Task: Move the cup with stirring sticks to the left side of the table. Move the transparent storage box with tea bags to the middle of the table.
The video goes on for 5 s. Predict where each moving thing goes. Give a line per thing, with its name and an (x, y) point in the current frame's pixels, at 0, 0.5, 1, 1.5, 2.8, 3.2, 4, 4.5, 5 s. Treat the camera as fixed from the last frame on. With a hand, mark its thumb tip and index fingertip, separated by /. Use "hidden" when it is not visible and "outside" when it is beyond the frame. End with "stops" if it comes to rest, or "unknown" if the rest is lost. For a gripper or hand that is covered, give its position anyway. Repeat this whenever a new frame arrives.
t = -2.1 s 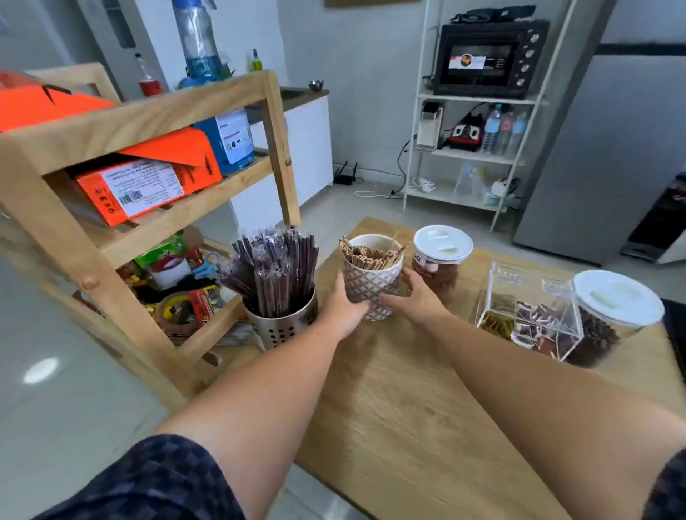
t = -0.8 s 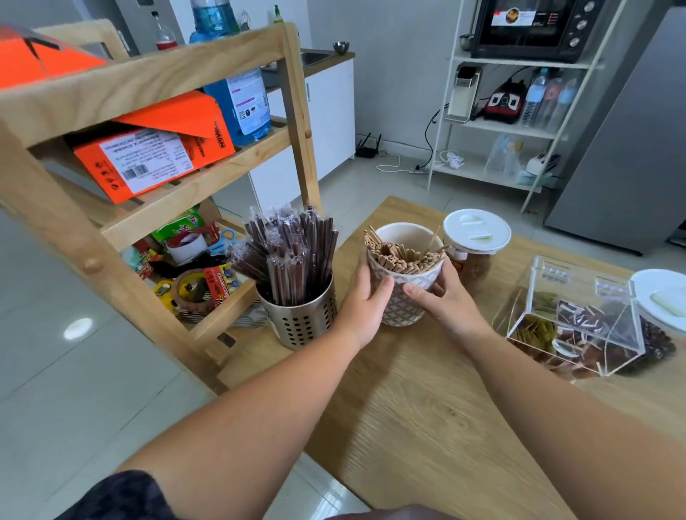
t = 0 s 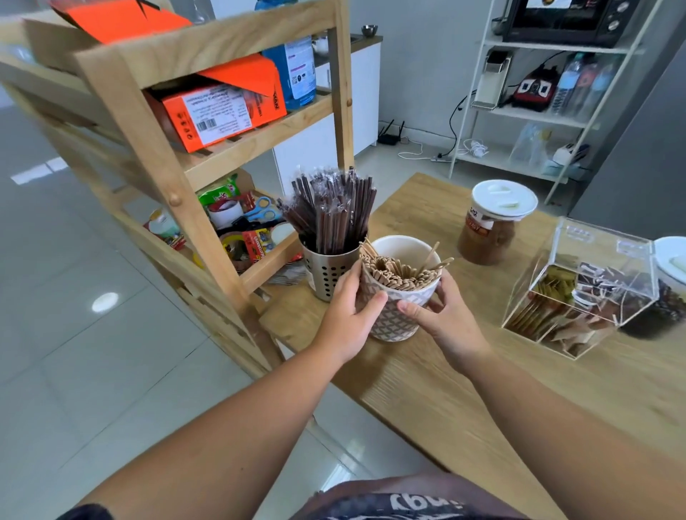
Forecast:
white patterned cup of wooden stirrers: (398, 291) (388, 293) (387, 288) (384, 273) stops
transparent tea bag box: (579, 289) (579, 289) (579, 289) (579, 289) (547, 291) (510, 302) (454, 326) (455, 327) (459, 295)
left hand: (386, 290)/(372, 253) (377, 293)/(358, 260) (373, 289)/(357, 257) (459, 287)/(445, 254) (539, 254)/(515, 271) (488, 273)/(477, 283) (407, 343)/(422, 298) (405, 343)/(422, 301) (415, 342)/(426, 325)
right hand: (398, 309)/(415, 264) (385, 310)/(408, 264) (383, 305)/(409, 261) (508, 263)/(540, 214) (637, 278)/(573, 282) (591, 288)/(527, 290) (522, 321)/(468, 314) (517, 323)/(468, 313) (573, 343)/(552, 334)

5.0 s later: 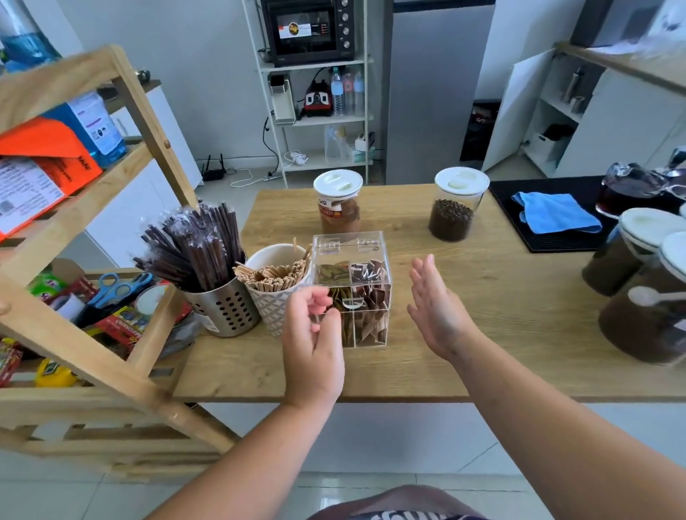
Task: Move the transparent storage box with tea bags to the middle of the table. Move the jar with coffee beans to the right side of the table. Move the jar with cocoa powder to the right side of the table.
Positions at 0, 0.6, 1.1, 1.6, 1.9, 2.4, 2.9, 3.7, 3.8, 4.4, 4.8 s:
white-lidded jar of coffee beans: (457, 204) (457, 204) (459, 202) (464, 200) (502, 205) (559, 244) (573, 253) (588, 249) stops
left hand: (334, 308)/(335, 292) (465, 194)/(450, 181) (440, 180)/(429, 184) (446, 179)/(449, 182) (481, 180)/(490, 182) (539, 212)/(551, 215) (555, 223)/(572, 227) (513, 178)/(507, 182) (476, 157)/(471, 162) (319, 169)/(317, 174) (327, 179)/(330, 182)
right hand: (425, 254)/(414, 260) (483, 210)/(487, 192) (486, 175)/(489, 178) (490, 175)/(477, 175) (533, 183)/(518, 184) (602, 228)/(594, 228) (617, 242)/(612, 244) (545, 242)/(550, 253) (506, 218)/(509, 220) (367, 170)/(364, 175) (354, 181)/(347, 188)

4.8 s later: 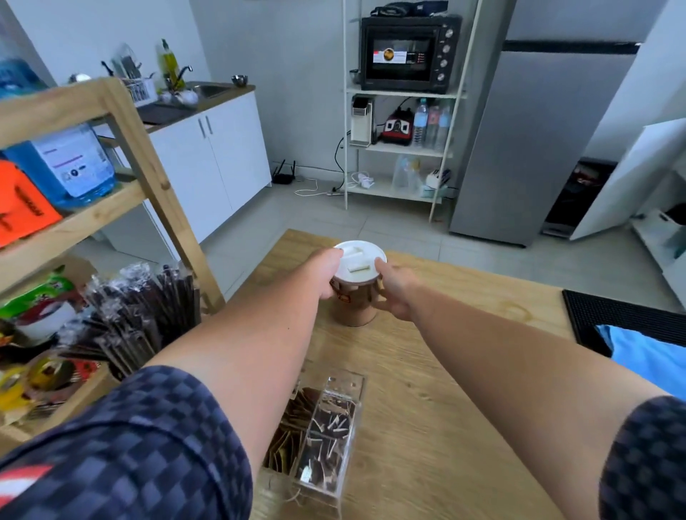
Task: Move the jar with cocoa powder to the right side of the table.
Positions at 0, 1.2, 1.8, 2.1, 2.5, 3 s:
white-lidded jar of cocoa powder: (356, 283) (551, 442) outside outside outside outside
left hand: (341, 254)/(347, 256) (530, 395)/(537, 400) outside outside outside outside
right hand: (375, 263)/(368, 266) (633, 420)/(592, 400) outside outside outside outside

